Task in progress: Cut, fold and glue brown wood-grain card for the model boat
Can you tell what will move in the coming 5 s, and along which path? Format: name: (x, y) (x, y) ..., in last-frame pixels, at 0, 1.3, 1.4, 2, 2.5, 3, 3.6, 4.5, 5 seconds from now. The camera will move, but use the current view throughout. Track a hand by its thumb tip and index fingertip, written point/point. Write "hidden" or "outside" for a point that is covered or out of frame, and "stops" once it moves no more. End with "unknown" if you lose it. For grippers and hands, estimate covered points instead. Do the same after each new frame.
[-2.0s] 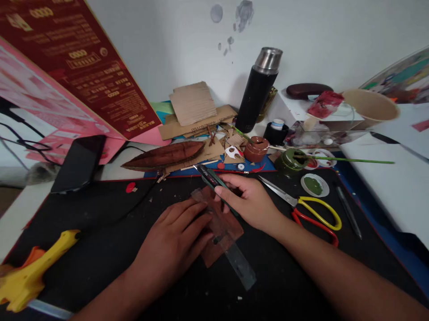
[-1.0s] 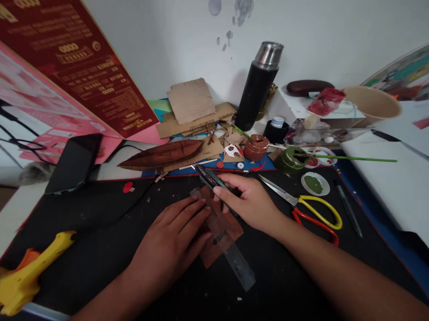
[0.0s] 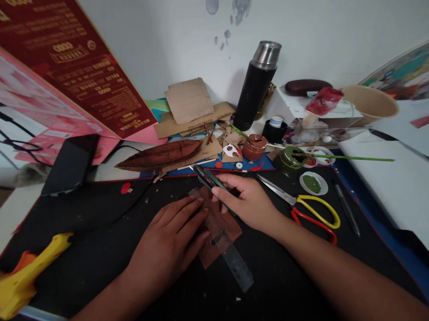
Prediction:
dark green utility knife: (212, 183) (225, 211) (226, 211) (221, 211) (222, 211) (218, 211) (213, 218) (237, 210) (236, 209)
left hand: (205, 229)/(208, 212) (202, 230)/(209, 213) (202, 230)/(208, 214) (201, 229)/(208, 212) (201, 229)/(208, 210) (202, 229)/(209, 211) (200, 230)/(209, 213) (200, 230)/(207, 210) (184, 249)/(190, 216)
right hand: (213, 189)/(208, 185) (228, 223)/(218, 205) (229, 223)/(219, 207) (224, 219)/(217, 203) (224, 220)/(217, 206) (223, 220)/(221, 207) (225, 226)/(218, 203) (233, 220)/(229, 200) (231, 219)/(227, 207)

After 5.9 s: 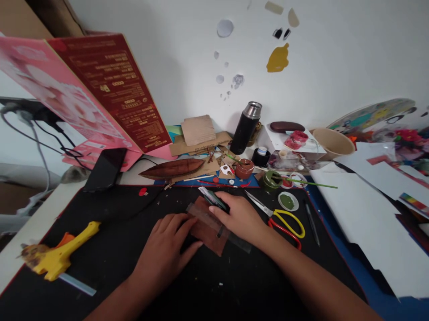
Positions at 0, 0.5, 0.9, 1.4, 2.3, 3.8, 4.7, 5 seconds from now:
dark green utility knife: (214, 200) (224, 192) (228, 192) (227, 190) (227, 192) (217, 210) (212, 212) (212, 212)
clear plastic ruler: (218, 227) (218, 222) (219, 222) (218, 223) (211, 220) stops
left hand: (198, 239)/(197, 221) (198, 230)/(202, 218) (201, 228)/(206, 216) (201, 227)/(206, 216) (200, 228)/(206, 217) (199, 231)/(206, 221) stops
right hand: (211, 207)/(208, 198) (219, 197)/(217, 191) (222, 194)/(220, 190) (221, 193)/(220, 191) (220, 193)/(219, 188) (219, 219)/(209, 203) stops

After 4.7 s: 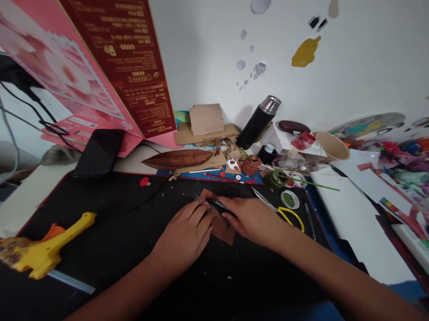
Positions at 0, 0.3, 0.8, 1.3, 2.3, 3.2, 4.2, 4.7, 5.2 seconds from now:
right hand: (226, 215)/(215, 200) (227, 213)/(217, 199) (232, 211)/(219, 203) (234, 211)/(221, 203) (227, 213)/(221, 204) stops

